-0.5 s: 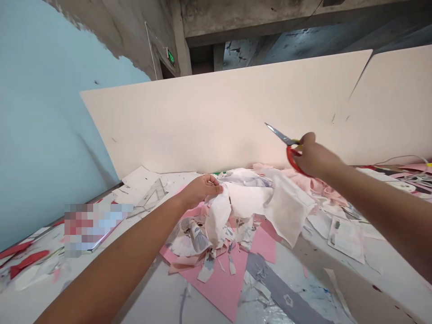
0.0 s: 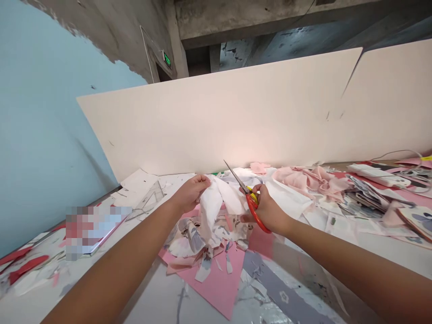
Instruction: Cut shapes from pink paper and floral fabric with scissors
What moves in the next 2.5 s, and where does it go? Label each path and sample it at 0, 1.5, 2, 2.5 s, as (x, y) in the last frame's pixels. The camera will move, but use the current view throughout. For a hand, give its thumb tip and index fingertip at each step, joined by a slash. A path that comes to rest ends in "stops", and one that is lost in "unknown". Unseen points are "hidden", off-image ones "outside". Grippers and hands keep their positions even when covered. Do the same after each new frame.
red and yellow scissors: (248, 193) (238, 188) (236, 196) (233, 201)
white fabric piece: (240, 198) (217, 220) (214, 221) (209, 225)
left hand: (214, 182)/(209, 184) (190, 223)/(185, 219) (184, 231)/(190, 225) (187, 227)/(182, 232)
right hand: (244, 219)/(254, 196) (232, 199)/(239, 187) (229, 203)/(239, 194) (227, 207)/(236, 200)

